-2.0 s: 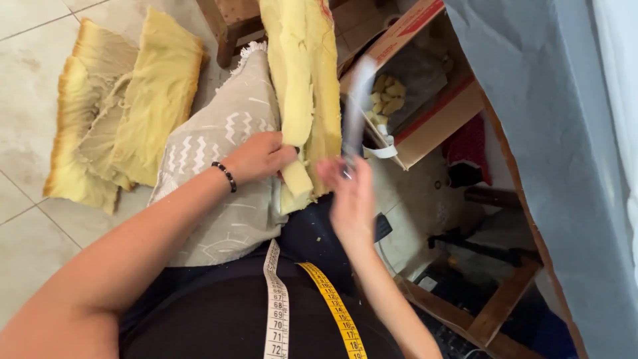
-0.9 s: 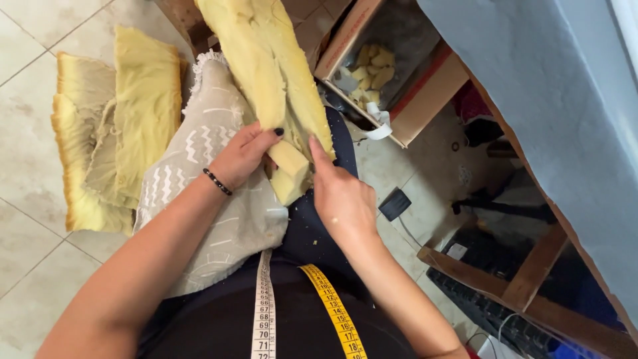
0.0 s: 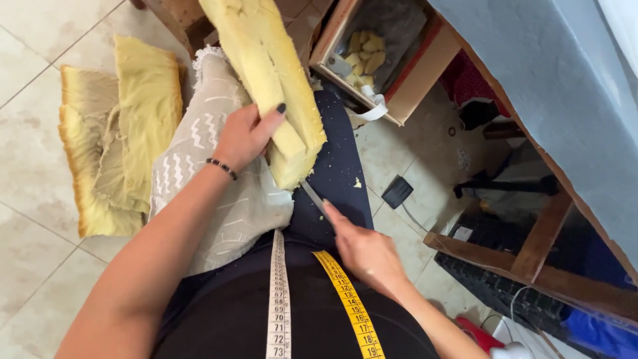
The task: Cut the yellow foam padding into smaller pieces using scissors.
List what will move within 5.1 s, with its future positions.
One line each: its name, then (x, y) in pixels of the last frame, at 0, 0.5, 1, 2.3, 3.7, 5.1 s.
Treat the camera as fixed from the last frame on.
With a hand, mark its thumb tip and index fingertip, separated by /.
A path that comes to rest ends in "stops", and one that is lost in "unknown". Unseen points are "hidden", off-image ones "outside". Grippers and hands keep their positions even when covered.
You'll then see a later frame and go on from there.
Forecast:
long yellow foam piece: (271, 85) (269, 84) (276, 89) (238, 52) (256, 28) (253, 39)
kitchen knife: (315, 199) (301, 120) (300, 158) (285, 65) (308, 41) (263, 65)
left hand: (287, 112)/(273, 136) (274, 152)/(282, 164) (275, 137)/(282, 143) (261, 169)/(254, 169) (257, 12)/(242, 43) (235, 23)/(241, 42)
right hand: (342, 239)/(326, 204) (321, 173)/(311, 133) (314, 200)/(303, 166) (283, 107)/(286, 90) (314, 84)/(316, 54) (284, 103)/(269, 78)

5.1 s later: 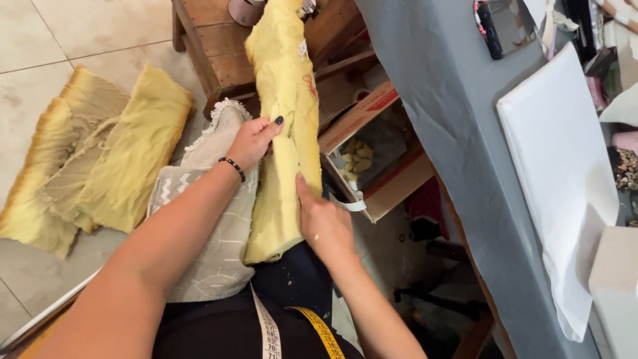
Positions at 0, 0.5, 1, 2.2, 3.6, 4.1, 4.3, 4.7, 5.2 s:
long yellow foam piece: (287, 140) (292, 144) (278, 142) (283, 132) (311, 120) (317, 122) (309, 129) stops
kitchen knife: (298, 170) (369, 275) (307, 70) (297, 164) (353, 118) (350, 126) (347, 121) (344, 145) (316, 129)
left hand: (279, 124)/(277, 138) (288, 116)/(264, 128) (286, 93)/(271, 106) (277, 92)/(262, 113) (298, 138)/(285, 143) (321, 125)/(295, 117) (305, 116)/(286, 125) (310, 111)/(289, 119) (313, 107)/(295, 122)
right hand: (305, 205)/(297, 179) (379, 292)/(375, 258) (304, 107)/(309, 89) (311, 206)/(299, 171) (314, 130)/(338, 114) (324, 136)/(325, 136) (320, 135)/(323, 133) (337, 186)/(351, 151) (312, 185)/(315, 143)

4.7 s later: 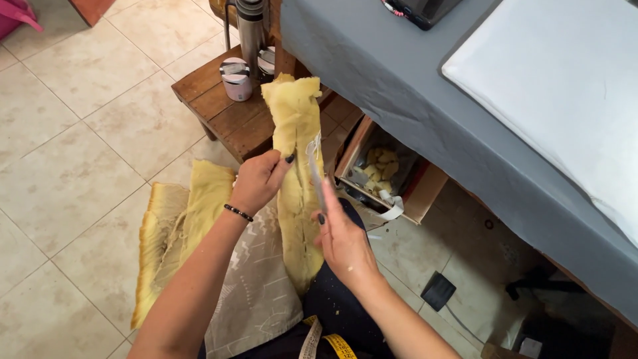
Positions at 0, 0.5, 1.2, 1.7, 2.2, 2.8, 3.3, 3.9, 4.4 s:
long yellow foam piece: (298, 177) (295, 174) (300, 183) (289, 190) (287, 188) (271, 188) (279, 189) (280, 183) (284, 178)
kitchen knife: (318, 182) (296, 175) (352, 268) (321, 159) (297, 132) (275, 129) (290, 160) (333, 190) (300, 114)
left hand: (288, 160)/(274, 174) (288, 156)/(281, 174) (295, 156)/(270, 158) (276, 112)/(268, 139) (279, 103)/(278, 125) (268, 106)/(263, 123) (284, 112)/(279, 127) (290, 134)/(260, 122) (268, 134)/(268, 137)
right hand: (325, 221)/(328, 183) (313, 224)/(299, 187) (365, 298)/(353, 249) (331, 206)/(339, 162) (316, 177)/(304, 142) (289, 179)/(276, 138) (304, 206)/(292, 168) (342, 225)/(339, 209) (274, 136)/(291, 120)

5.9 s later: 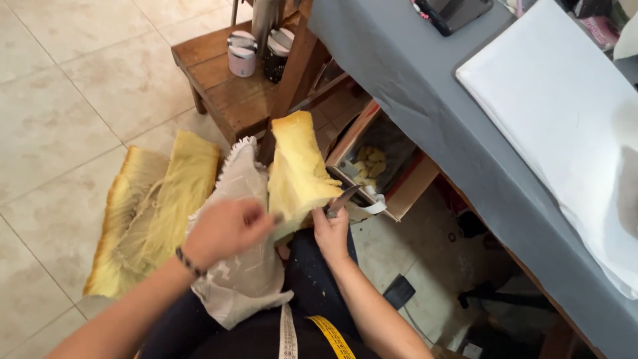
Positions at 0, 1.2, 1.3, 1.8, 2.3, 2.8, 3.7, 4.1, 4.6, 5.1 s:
long yellow foam piece: (299, 175) (303, 179) (306, 180) (310, 181) (313, 182) (309, 185) (310, 190) (304, 198) (310, 189) (309, 186)
kitchen knife: (341, 200) (359, 190) (359, 204) (355, 161) (317, 147) (304, 139) (325, 221) (333, 238) (332, 198) (316, 179)
left hand: (276, 221)/(260, 225) (309, 148)/(284, 167) (308, 151)/(290, 165) (306, 143)/(304, 135) (308, 143)/(308, 138) (305, 145)/(306, 143) (292, 142)/(297, 144) (317, 180)/(282, 197) (310, 179)/(301, 192) (308, 182)/(306, 193)
right hand: (319, 208)/(317, 204) (381, 232)/(374, 201) (399, 234)/(377, 210) (373, 210)/(371, 171) (339, 182)/(330, 161) (322, 170)/(317, 150) (340, 266)/(331, 234) (341, 265)/(344, 238) (349, 245)/(344, 218) (333, 215)/(326, 195)

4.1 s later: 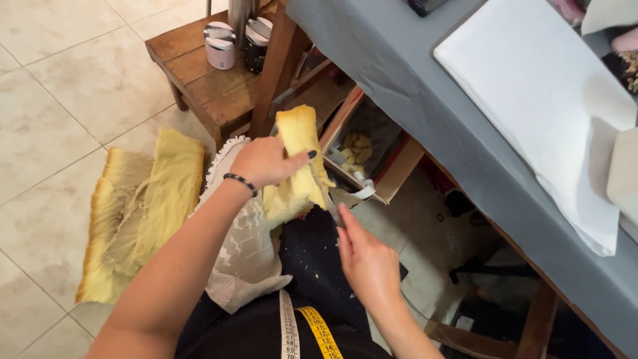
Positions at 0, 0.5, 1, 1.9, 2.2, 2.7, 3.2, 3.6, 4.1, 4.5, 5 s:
long yellow foam piece: (300, 172) (304, 164) (302, 162) (304, 171) (308, 172) (306, 157) (306, 155) (304, 155) (303, 155) (313, 164) (312, 166)
kitchen knife: (331, 207) (328, 169) (311, 152) (329, 219) (383, 206) (331, 140) (351, 136) (348, 186) (327, 160) (331, 205) (339, 202)
left hand: (312, 152)/(278, 171) (304, 154)/(295, 168) (302, 157)/(301, 169) (301, 156)/(283, 169) (302, 162)/(311, 120) (310, 174)/(315, 145) (308, 175)/(316, 160) (320, 197)/(320, 167) (327, 198)/(324, 175) (324, 190)/(314, 176) (310, 179)/(295, 168)
right hand: (341, 233)/(342, 206) (347, 213)/(341, 186) (329, 186)/(322, 166) (345, 267)/(338, 234) (384, 245)/(385, 222) (312, 172)/(322, 159) (346, 160)/(343, 150) (359, 224)/(365, 195) (334, 187)/(328, 167) (348, 257)/(340, 226) (353, 247)/(350, 218)

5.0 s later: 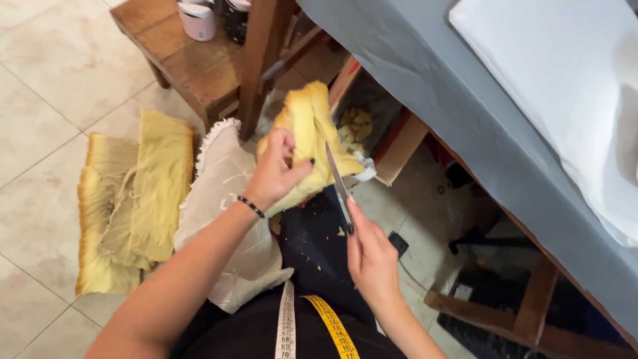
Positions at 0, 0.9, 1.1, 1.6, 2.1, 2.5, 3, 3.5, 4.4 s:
long yellow foam piece: (309, 148) (304, 148) (306, 148) (297, 143) (292, 141) (302, 139) (302, 142) (305, 156) (285, 147)
kitchen knife: (340, 187) (317, 181) (319, 203) (322, 124) (328, 109) (315, 152) (303, 129) (311, 188) (286, 79)
left hand: (308, 161)/(291, 150) (291, 145)/(289, 158) (295, 148)/(278, 157) (301, 146)/(296, 135) (293, 141)/(284, 128) (297, 134)/(291, 114) (299, 139)/(289, 116) (295, 140)/(291, 119) (280, 122)/(265, 107)
right hand: (356, 234)/(352, 204) (328, 226)/(318, 194) (335, 249)/(328, 216) (322, 168)/(320, 147) (329, 149)/(334, 128) (326, 193)/(317, 162) (319, 176)/(310, 142) (317, 236)/(314, 200) (288, 113)/(308, 93)

